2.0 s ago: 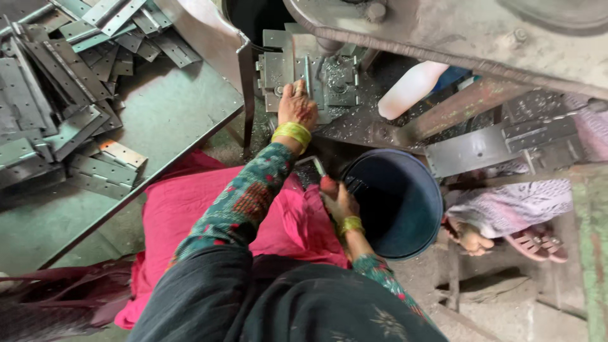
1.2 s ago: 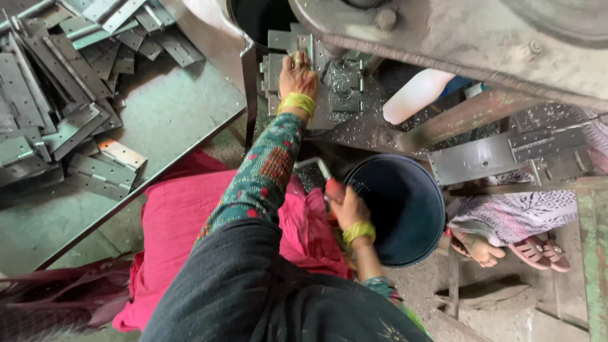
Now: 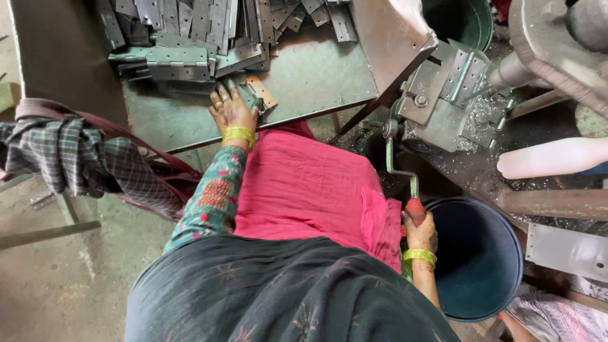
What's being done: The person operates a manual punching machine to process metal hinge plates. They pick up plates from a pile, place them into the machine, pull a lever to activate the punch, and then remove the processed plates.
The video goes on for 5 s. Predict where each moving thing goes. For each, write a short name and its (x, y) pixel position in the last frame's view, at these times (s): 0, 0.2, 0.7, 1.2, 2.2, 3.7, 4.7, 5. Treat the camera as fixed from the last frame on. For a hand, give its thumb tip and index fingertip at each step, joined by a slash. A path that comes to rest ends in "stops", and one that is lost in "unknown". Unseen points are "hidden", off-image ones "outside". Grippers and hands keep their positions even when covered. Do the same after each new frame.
metal lever with red handle: (415, 208) (416, 207) (416, 208) (419, 209) (405, 209) (401, 208) stops
steel hinge plate: (244, 99) (245, 102) (246, 101) (251, 108) (436, 107) (447, 114) (453, 98) (462, 86)
left hand: (254, 107)/(226, 80) (253, 108)/(228, 81) (246, 107)/(226, 76) (245, 107)/(254, 84) (395, 128)/(411, 117) (419, 134)/(423, 127) (419, 121)/(417, 115) (431, 111)/(427, 107)
right hand: (403, 214)/(424, 213) (402, 212)/(425, 211) (402, 212)/(424, 211) (405, 213)/(427, 212) (396, 212)/(415, 212) (393, 209)/(416, 206) (389, 209)/(411, 208) (394, 214)/(416, 213)

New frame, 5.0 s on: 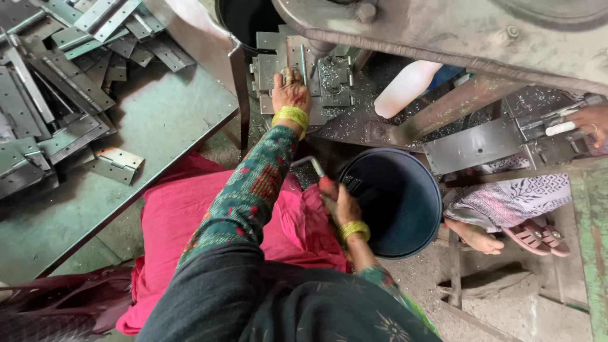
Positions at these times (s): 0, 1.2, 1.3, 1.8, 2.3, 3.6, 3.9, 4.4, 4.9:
metal lever with red handle: (327, 186) (331, 177) (332, 177) (334, 173) (334, 180) (332, 184) (333, 183) (335, 184) (349, 192)
steel hinge plate: (303, 64) hidden hidden (303, 90) (301, 87) (301, 65) (300, 57) (296, 52) (296, 52)
left hand: (302, 92)/(298, 90) (317, 119)/(324, 106) (330, 105)/(332, 94) (305, 118)/(301, 113) (304, 117)/(303, 106) (306, 97)/(302, 89) (298, 87)/(295, 89) (290, 93)/(289, 81) (124, 29)/outside
right hand: (325, 194)/(342, 183) (324, 190)/(342, 173) (324, 191)/(343, 172) (331, 185)/(344, 173) (325, 192)/(343, 181) (323, 195)/(342, 186) (324, 193)/(342, 183) (328, 194)/(344, 180) (339, 199)/(348, 185)

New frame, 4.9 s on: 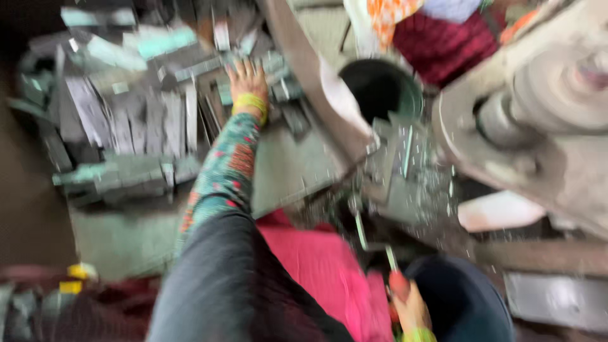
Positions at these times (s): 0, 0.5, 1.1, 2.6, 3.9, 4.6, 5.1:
metal lever with red handle: (399, 283) (393, 277) (383, 266) (390, 267) (383, 271) (380, 272) (380, 275)
steel hinge plate: hidden (266, 142) (354, 177) (392, 159) (397, 150) (396, 144) (396, 145)
left hand: (262, 85)/(262, 62) (259, 152)/(267, 137) (320, 171)/(332, 162) (381, 183)/(372, 185) (383, 176)/(374, 182) (390, 157)/(390, 147) (387, 157)/(386, 151)
right hand: (388, 287)/(400, 275) (383, 283)/(406, 273) (375, 276)/(392, 266) (382, 277)/(399, 270) (375, 276)/(396, 268) stops

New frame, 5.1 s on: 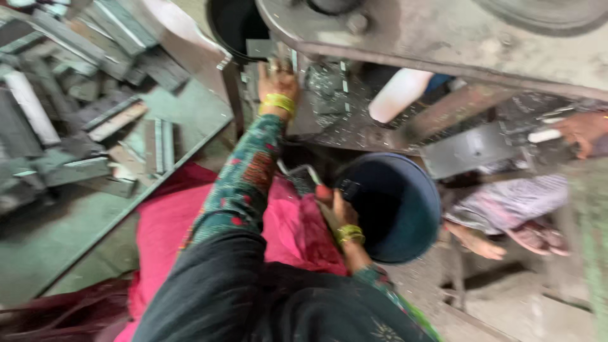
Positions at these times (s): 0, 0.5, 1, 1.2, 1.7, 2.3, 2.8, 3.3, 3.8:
metal lever with red handle: (324, 195) (327, 181) (326, 187) (329, 179) (331, 182) (324, 191) (323, 192) (329, 191) (333, 186)
steel hinge plate: (294, 64) (306, 134) (299, 114) (300, 106) (297, 94) (295, 82) (294, 71) (293, 58) (294, 60)
left hand: (291, 80)/(290, 74) (294, 139)/(297, 125) (294, 126)/(291, 118) (297, 130)/(294, 124) (297, 121)/(294, 114) (295, 112)/(292, 108) (298, 104)/(295, 103) (290, 76)/(285, 74) (266, 112)/(266, 95)
right hand: (317, 200)/(337, 186) (320, 191)/(339, 174) (317, 198)/(336, 176) (325, 194)/(337, 180) (320, 197)/(335, 187) (318, 196)/(333, 186) (318, 198)/(334, 183) (323, 198)/(339, 187) (326, 197)/(341, 184)

